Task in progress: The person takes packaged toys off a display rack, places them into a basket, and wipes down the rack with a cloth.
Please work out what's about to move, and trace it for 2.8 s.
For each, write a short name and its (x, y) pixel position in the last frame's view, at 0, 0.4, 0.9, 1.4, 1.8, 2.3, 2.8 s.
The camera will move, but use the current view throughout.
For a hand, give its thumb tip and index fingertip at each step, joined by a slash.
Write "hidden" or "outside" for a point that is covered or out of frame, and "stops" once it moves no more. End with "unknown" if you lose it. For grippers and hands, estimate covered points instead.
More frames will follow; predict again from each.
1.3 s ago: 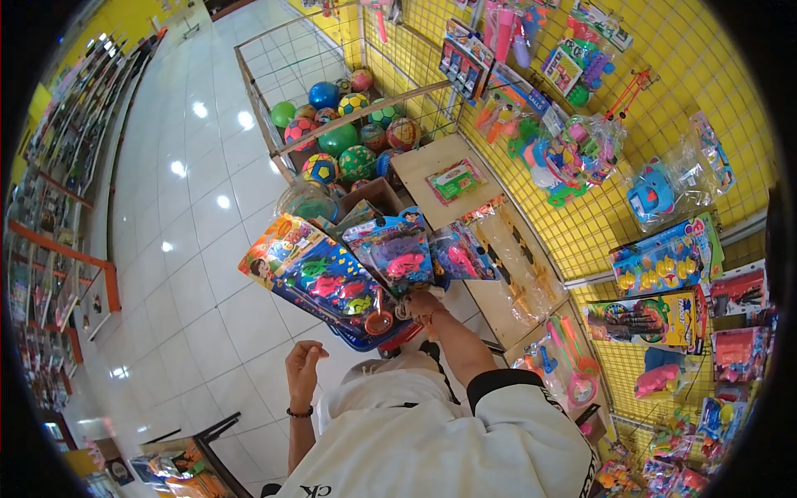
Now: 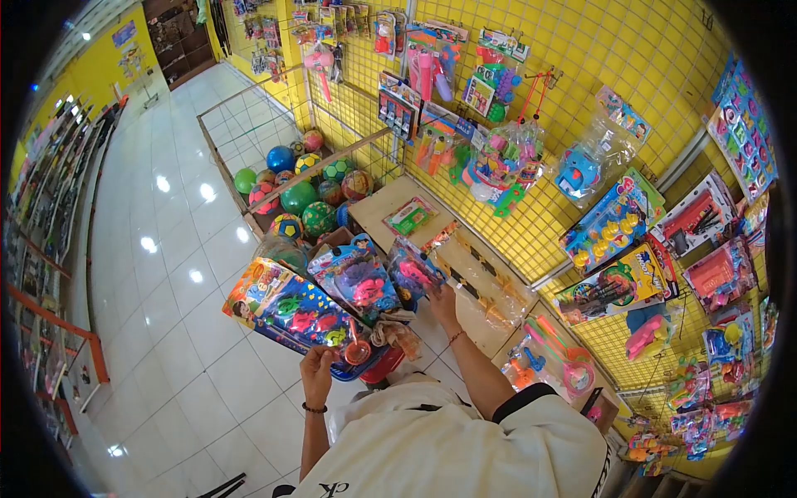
blue fishing toy pack with yellow rod and pink and purple fish: (415, 270) (438, 257) (523, 251) (567, 267) (634, 169) (683, 103) (705, 73)
left hand: (329, 352)/(333, 352) (334, 357)/(338, 357) (412, 300)/(413, 287) (557, 260)/(555, 266) (641, 161)/(640, 162) (690, 66)/(691, 69) unknown
right hand: (425, 286)/(429, 283) (460, 273)/(462, 265) (573, 262)/(577, 254) (649, 271)/(651, 256) (679, 279)/(681, 258) (695, 233)/(698, 212) (722, 169)/(721, 155)

